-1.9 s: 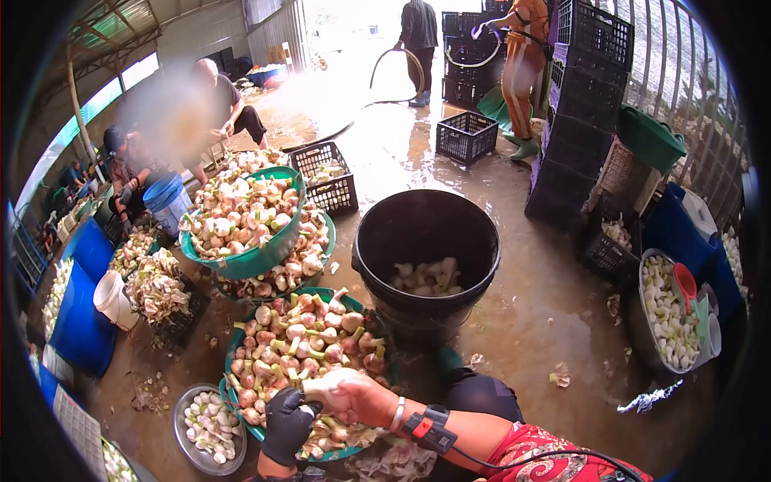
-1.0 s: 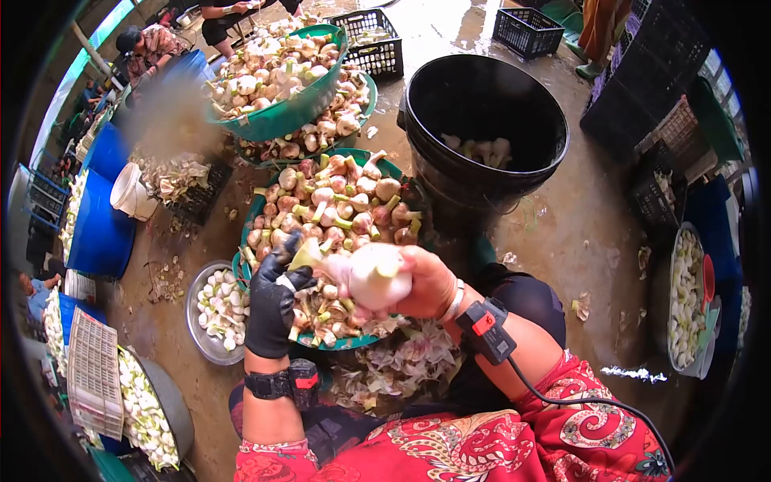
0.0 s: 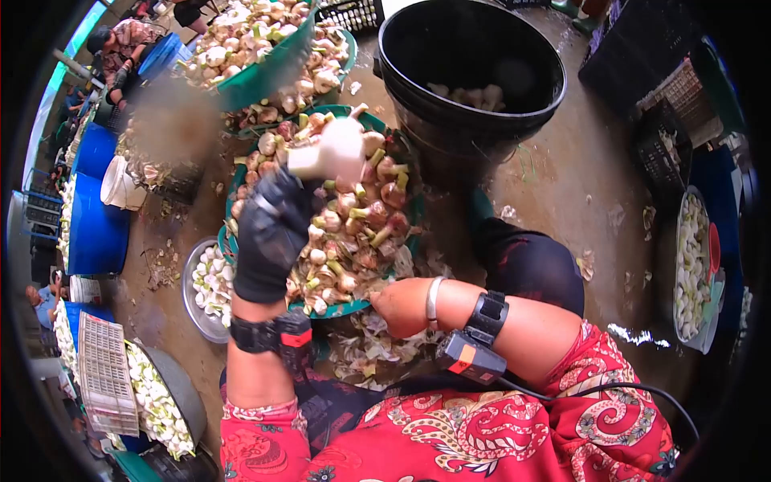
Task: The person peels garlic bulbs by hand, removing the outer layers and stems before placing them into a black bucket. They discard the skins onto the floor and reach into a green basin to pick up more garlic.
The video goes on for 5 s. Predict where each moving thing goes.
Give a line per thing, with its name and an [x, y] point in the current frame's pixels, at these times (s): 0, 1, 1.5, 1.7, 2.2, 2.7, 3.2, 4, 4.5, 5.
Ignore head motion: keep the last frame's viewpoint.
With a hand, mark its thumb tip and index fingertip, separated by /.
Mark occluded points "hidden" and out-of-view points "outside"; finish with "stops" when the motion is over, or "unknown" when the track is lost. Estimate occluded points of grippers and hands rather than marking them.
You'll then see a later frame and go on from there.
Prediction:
garlic bulb: hidden [358, 211] [329, 213] [333, 221] [338, 226] [346, 293] [340, 246] [334, 234] [316, 229] [303, 226]
small peeling knife: [270, 208] [284, 248] [279, 249] [286, 247] [290, 250] [292, 255] [295, 260] [298, 260] [272, 254] [259, 252]
left hand: [304, 201]/[306, 173] [316, 226]/[333, 209] [297, 230]/[305, 219] [303, 227]/[309, 219] [311, 234]/[318, 221] [326, 257]/[327, 242] [314, 245]/[315, 223] [318, 243]/[312, 223] [293, 237]/[292, 220] [273, 228]/[284, 218]
right hand: [394, 320]/[385, 309] [355, 241]/[345, 182] [317, 237]/[322, 193] [325, 232]/[322, 203] [329, 232]/[328, 205] [333, 259]/[329, 285] [343, 227]/[340, 223] [346, 249]/[347, 234] [365, 278]/[361, 271] [362, 275]/[357, 267]

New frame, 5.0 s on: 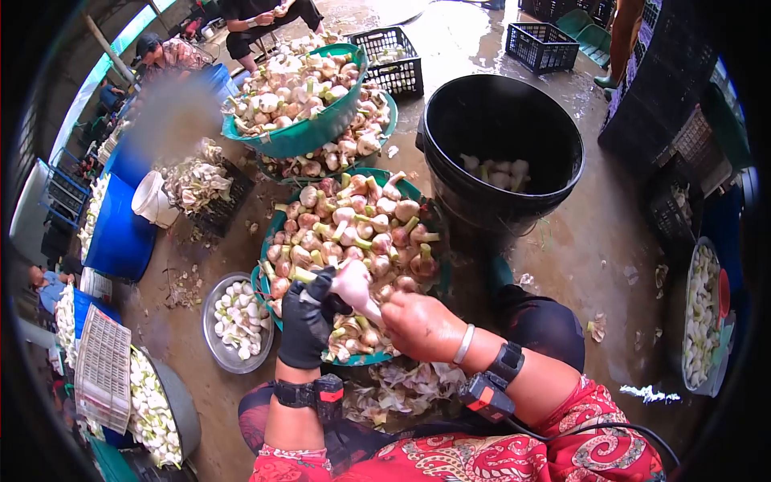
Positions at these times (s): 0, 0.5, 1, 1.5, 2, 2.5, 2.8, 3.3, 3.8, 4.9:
garlic bulb: [351, 282] [377, 282] [391, 283] [387, 282] [388, 318] [348, 287] [361, 285] [367, 276] [378, 289] hidden
small peeling knife: [310, 299] [330, 302] [342, 300] [342, 304] [321, 303] [302, 303] [314, 307] [318, 302] [328, 305] [373, 283]
left hand: [326, 281]/[334, 273] [346, 286]/[350, 268] [361, 284]/[364, 266] [360, 289]/[366, 275] [362, 306]/[367, 292] [321, 288]/[330, 276] [330, 291]/[343, 278] [330, 281]/[346, 264] [349, 295]/[354, 279] [387, 280]/[389, 274]
right hand: [397, 329]/[393, 322] [375, 306]/[367, 256] [385, 305]/[386, 260] [383, 297]/[382, 257] [391, 298]/[375, 308] [395, 338]/[386, 338] [391, 334]/[404, 310] [435, 279]/[439, 280] [423, 277]/[422, 270] [428, 288]/[423, 256]

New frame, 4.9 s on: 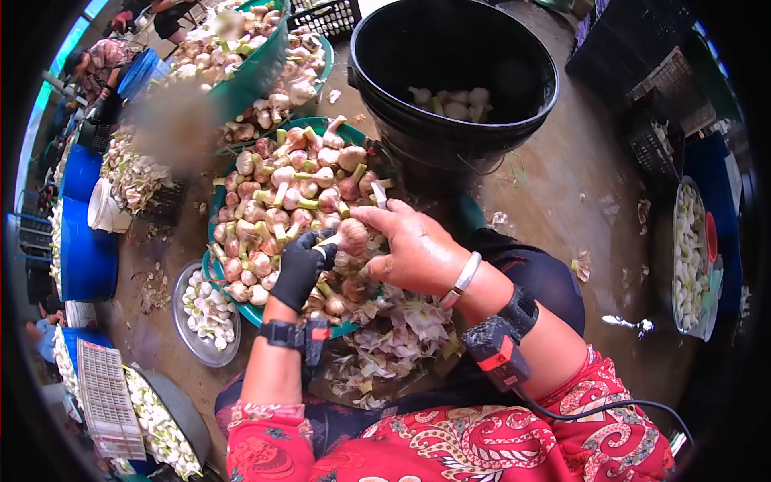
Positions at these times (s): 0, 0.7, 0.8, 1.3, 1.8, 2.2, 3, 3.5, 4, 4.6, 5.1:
garlic bulb: [351, 236] [299, 271] [302, 271] [333, 266] [328, 264] [338, 254] [284, 262] [446, 109] hidden hidden hidden
garlic bulb: hidden hidden hidden hidden hidden hidden hidden hidden [334, 273] [302, 273] [306, 283]
small peeling knife: [319, 252] [247, 302] [254, 300] [289, 298] [280, 297] [251, 312] [237, 289] [350, 291] [300, 277] [253, 305] [269, 300]
left hand: [333, 246]/[336, 238] [270, 281]/[280, 265] [273, 282]/[281, 264] [300, 286]/[296, 280] [288, 288]/[290, 275] [271, 294]/[277, 267] [245, 269]/[262, 253] [356, 291]/[356, 272] [321, 270]/[324, 268] [273, 289]/[282, 278] [281, 290]/[286, 275]
right hand: [374, 258]/[362, 218] [300, 308]/[282, 236] [300, 308]/[284, 234] [323, 249]/[309, 245] [327, 267]/[301, 265] [325, 293]/[315, 238] [374, 344]/[377, 330] [363, 236]/[365, 224] [338, 285]/[334, 240] [292, 296]/[289, 244] [306, 270]/[292, 264]

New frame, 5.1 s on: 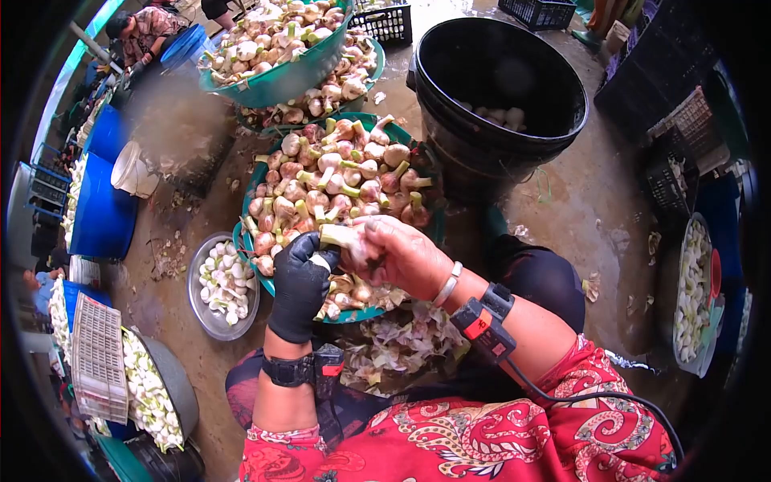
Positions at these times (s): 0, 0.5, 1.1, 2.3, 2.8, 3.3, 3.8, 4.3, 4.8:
garlic bulb: [363, 247] [376, 265] [369, 253] [374, 238] [383, 238] [391, 277] [354, 241] [393, 106] hidden
small peeling knife: [320, 260] [330, 264] [320, 265] [324, 253] [328, 257] [344, 263] [303, 263] [303, 170] [361, 282]
left hand: [336, 251]/[341, 239] [345, 260]/[347, 245] [336, 246]/[340, 235] [342, 231]/[357, 222] [347, 245]/[359, 226] [358, 251]/[356, 217] [320, 242]/[338, 229] [319, 152]/[348, 145] [372, 285]/[362, 282]
right hand: [370, 231]/[353, 227] [371, 239]/[359, 271] [365, 231]/[354, 227] [374, 256]/[372, 216] [396, 219]/[379, 229] [396, 239]/[374, 266] [437, 186]/[413, 176] [423, 264]/[420, 262] [421, 258]/[423, 249]

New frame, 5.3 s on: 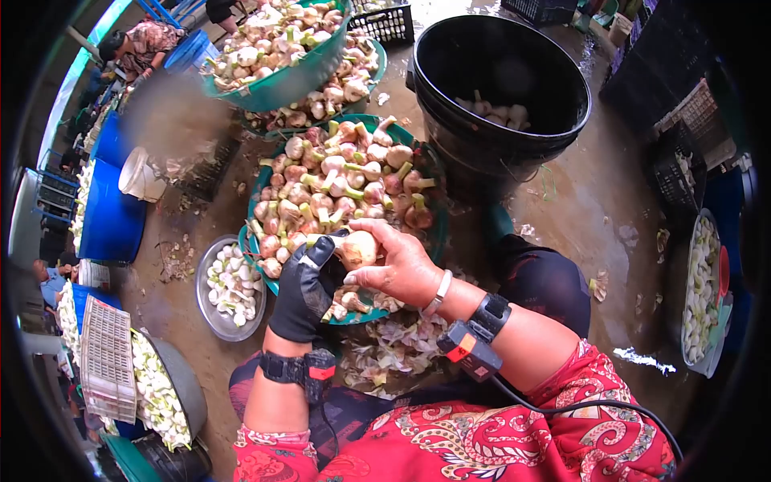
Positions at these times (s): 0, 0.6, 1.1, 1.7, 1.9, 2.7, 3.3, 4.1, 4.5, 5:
garlic bulb: [358, 248] [357, 238] [361, 256] [373, 238] [365, 246] [333, 238] hidden hidden hidden hidden
garlic bulb: hidden hidden hidden hidden hidden hidden hidden [381, 238] [357, 237] [366, 235]
small peeling knife: [308, 263] [315, 269] [320, 274] [333, 271] [319, 268] [284, 263] [361, 216] [335, 261] [315, 261] [318, 262]
left hand: [335, 247]/[345, 236] [327, 248]/[336, 243] [333, 262]/[337, 255] [340, 259]/[341, 247] [334, 256]/[334, 245] [302, 246]/[316, 235] [374, 218]/[384, 205] [353, 250]/[357, 238] [331, 242]/[339, 236] [336, 242]/[347, 234]
right hand: [350, 279]/[354, 222] [349, 264]/[349, 213] [364, 236]/[351, 250] [369, 237]/[366, 224] [379, 229]/[355, 247] [385, 241]/[380, 232] [423, 236]/[427, 227] [379, 265]/[370, 213] [347, 266]/[355, 221] [354, 257]/[360, 215]

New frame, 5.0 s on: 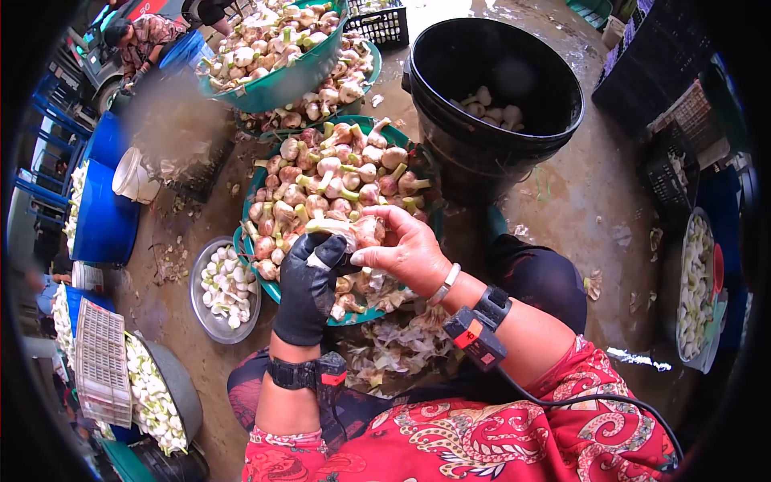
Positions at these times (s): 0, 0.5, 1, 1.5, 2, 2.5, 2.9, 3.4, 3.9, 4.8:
garlic bulb: [365, 234] [366, 242] [377, 245] [373, 236] [363, 260] [339, 236] hidden hidden hidden hidden
small peeling knife: [317, 261] [322, 264] [337, 268] [325, 271] [318, 270] [291, 258] [353, 193] [337, 224] [321, 257] [313, 265]
left hand: [335, 241]/[346, 234] [341, 254]/[342, 238] [353, 259]/[353, 245] [348, 254]/[344, 230] [337, 258]/[339, 245] [310, 243]/[317, 226] [379, 191]/[385, 182] [393, 273]/[393, 260] [342, 238]/[351, 233] [335, 253]/[344, 248]
right hand: [354, 256]/[359, 214] [373, 218]/[362, 237] [377, 230]/[366, 241] [366, 251]/[365, 208] [363, 244]/[357, 240] [377, 267]/[382, 261] [447, 167]/[436, 181] [438, 176]/[434, 184] [357, 265]/[360, 215] [380, 230]/[365, 234]

